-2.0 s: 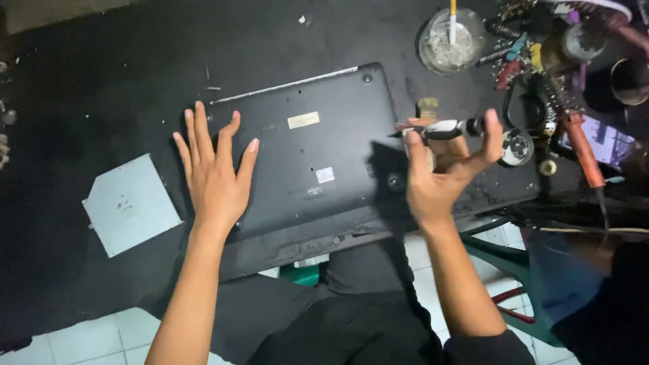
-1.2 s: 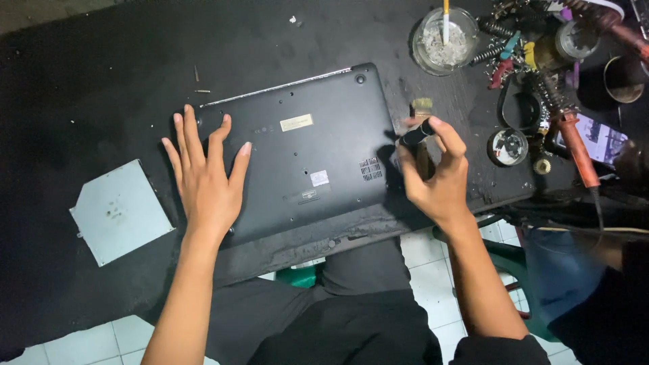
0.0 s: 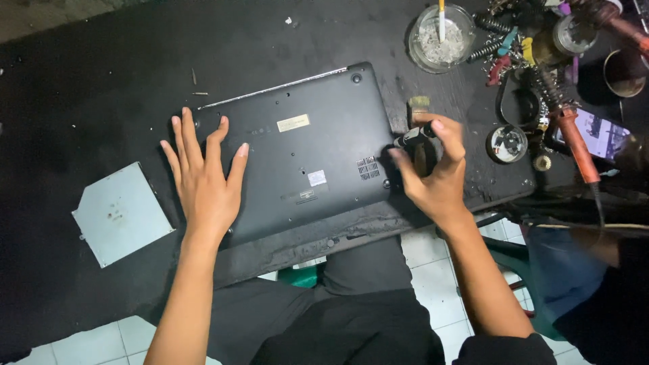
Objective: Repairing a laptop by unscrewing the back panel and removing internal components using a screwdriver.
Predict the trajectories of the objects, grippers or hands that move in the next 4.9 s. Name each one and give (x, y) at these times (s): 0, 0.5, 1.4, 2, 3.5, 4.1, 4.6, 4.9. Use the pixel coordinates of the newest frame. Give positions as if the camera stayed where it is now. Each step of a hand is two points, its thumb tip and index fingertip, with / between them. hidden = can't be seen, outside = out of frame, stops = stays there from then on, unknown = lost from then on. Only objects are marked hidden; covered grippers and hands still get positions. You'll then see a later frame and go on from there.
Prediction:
black and white screwdriver: (414, 136) (413, 137) (432, 176) (419, 185) (433, 183) (371, 201) (367, 203) (373, 200)
right hand: (395, 147)/(438, 120) (398, 150)/(438, 125) (416, 187)/(464, 165) (401, 190)/(438, 179) (412, 186)/(463, 175) (363, 209)/(383, 199) (356, 205)/(375, 200) (360, 203)/(385, 195)

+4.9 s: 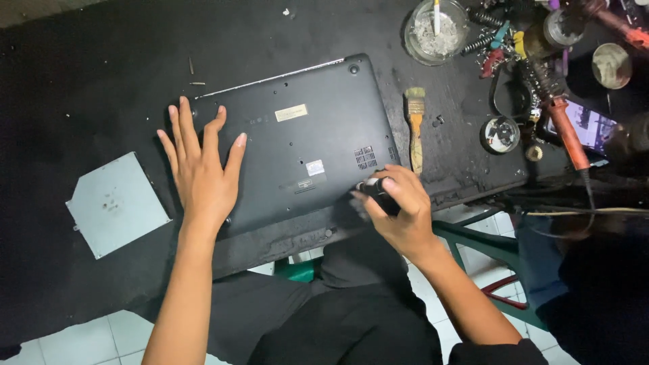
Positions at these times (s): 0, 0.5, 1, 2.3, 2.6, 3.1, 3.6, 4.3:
black and white screwdriver: (371, 187) (371, 188) (373, 187) (286, 212) (284, 211) (284, 212) (278, 212) (209, 228)
left hand: (244, 139)/(224, 114) (243, 139)/(224, 114) (243, 140)/(222, 114) (239, 141)/(219, 113) (237, 141)/(219, 113) (204, 221)/(210, 139) stops
right hand: (358, 192)/(383, 180) (360, 193)/(380, 184) (361, 193)/(382, 180) (286, 216)/(279, 210) (286, 218)/(277, 215) (287, 218)/(282, 212) (282, 217)/(270, 210) (216, 238)/(206, 218)

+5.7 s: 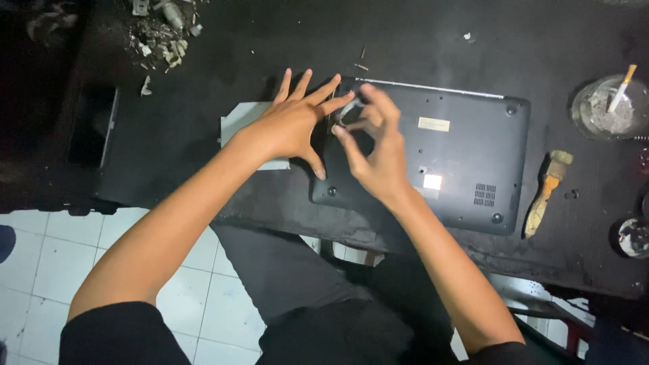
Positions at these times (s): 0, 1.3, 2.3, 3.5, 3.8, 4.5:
black and white screwdriver: (347, 111) (341, 127) (326, 132) (324, 126) stops
left hand: (319, 182)/(352, 97) (321, 170)/(350, 99) (238, 144)/(233, 107) (118, 121)/(83, 112) (118, 121)/(79, 110) (119, 126)/(91, 115)
right hand: (344, 129)/(374, 85) (326, 135)/(321, 111) (330, 140)/(319, 112) (328, 132)/(325, 112) stops

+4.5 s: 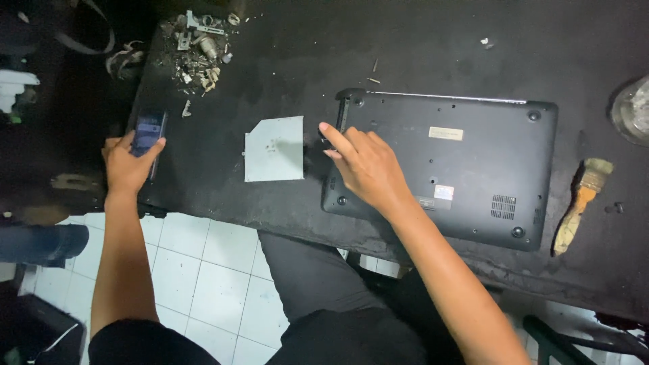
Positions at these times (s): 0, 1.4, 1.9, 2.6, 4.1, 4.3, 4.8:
black and white screwdriver: (326, 141) (452, 348) (447, 330) (448, 326) (446, 326) (451, 325) (463, 332)
silver laptop optical drive: (274, 149) (272, 151) (258, 166) (449, 154) (424, 177) stops
left hand: (163, 144)/(144, 136) (274, 176)/(259, 126) (248, 167)/(234, 154) (431, 159)/(462, 159) (374, 237)/(380, 236) (381, 205)/(392, 204) (407, 143)/(415, 139)
right hand: (334, 147)/(325, 127) (447, 355)/(454, 311) (443, 333)/(450, 293) (444, 329)/(451, 290) (448, 325)/(453, 294) (452, 319)/(454, 293) (468, 320)/(464, 293)

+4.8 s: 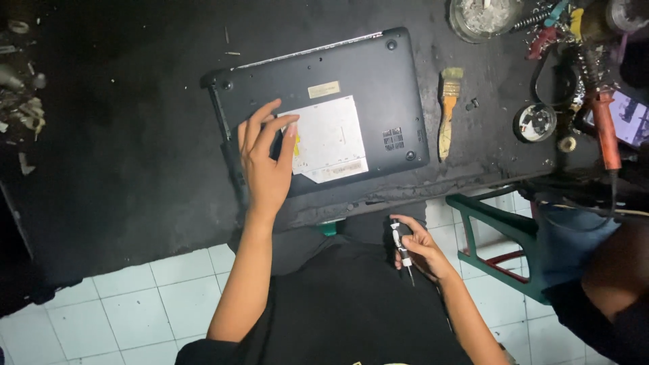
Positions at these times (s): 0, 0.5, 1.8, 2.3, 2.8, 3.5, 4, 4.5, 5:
black and white screwdriver: (402, 248) (418, 248) (415, 271) (402, 268) (401, 267) (403, 263) (445, 240) (412, 145) (403, 139)
silver laptop optical drive: (324, 139) (324, 139) (324, 139) (324, 139) (325, 141) (305, 131) (351, 161) stops
left hand: (291, 126)/(297, 120) (293, 117)/(300, 113) (294, 123)/(299, 116) (277, 128)/(280, 121) (331, 158)/(296, 119) (300, 157)/(282, 131) (346, 181)/(353, 165) (343, 168)/(355, 151) (344, 164)/(354, 146)
right hand: (402, 239)/(394, 217) (419, 226)/(403, 220) (413, 250)/(397, 243) (397, 248)/(382, 242) (395, 248)/(380, 241) (397, 244)/(381, 235) (433, 260)/(471, 201) (385, 151)/(482, 124) (374, 152)/(466, 114)

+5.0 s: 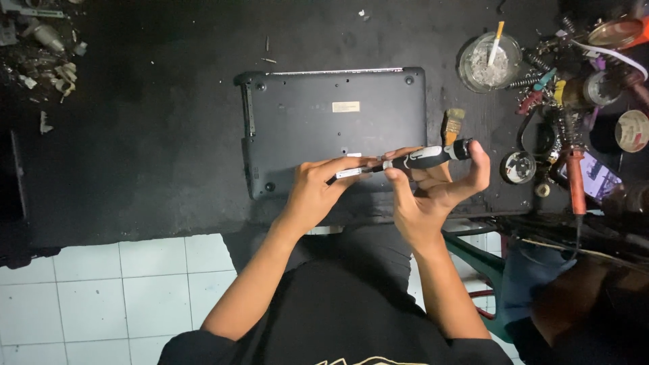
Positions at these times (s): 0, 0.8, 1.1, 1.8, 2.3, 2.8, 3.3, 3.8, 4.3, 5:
black and white screwdriver: (421, 158) (385, 182) (383, 176) (380, 191) (391, 181) (396, 185) (396, 181) (414, 182) (442, 74) (366, 52)
left hand: (364, 172)/(377, 157) (360, 173)/(373, 160) (360, 174)/(372, 161) (360, 180)/(374, 164) (359, 179)/(371, 165) (371, 181)/(374, 165) (370, 178)/(373, 165) (370, 176)/(374, 166) (373, 183)/(372, 175) (368, 182)/(364, 173)
right hand: (392, 166)/(477, 145) (375, 180)/(399, 179) (370, 181)/(402, 170) (364, 191)/(385, 188) (377, 183)/(415, 183) (381, 188)/(423, 184) (379, 184)/(422, 180) (389, 186)/(447, 180) (432, 70)/(459, 67) (380, 61)/(352, 39)

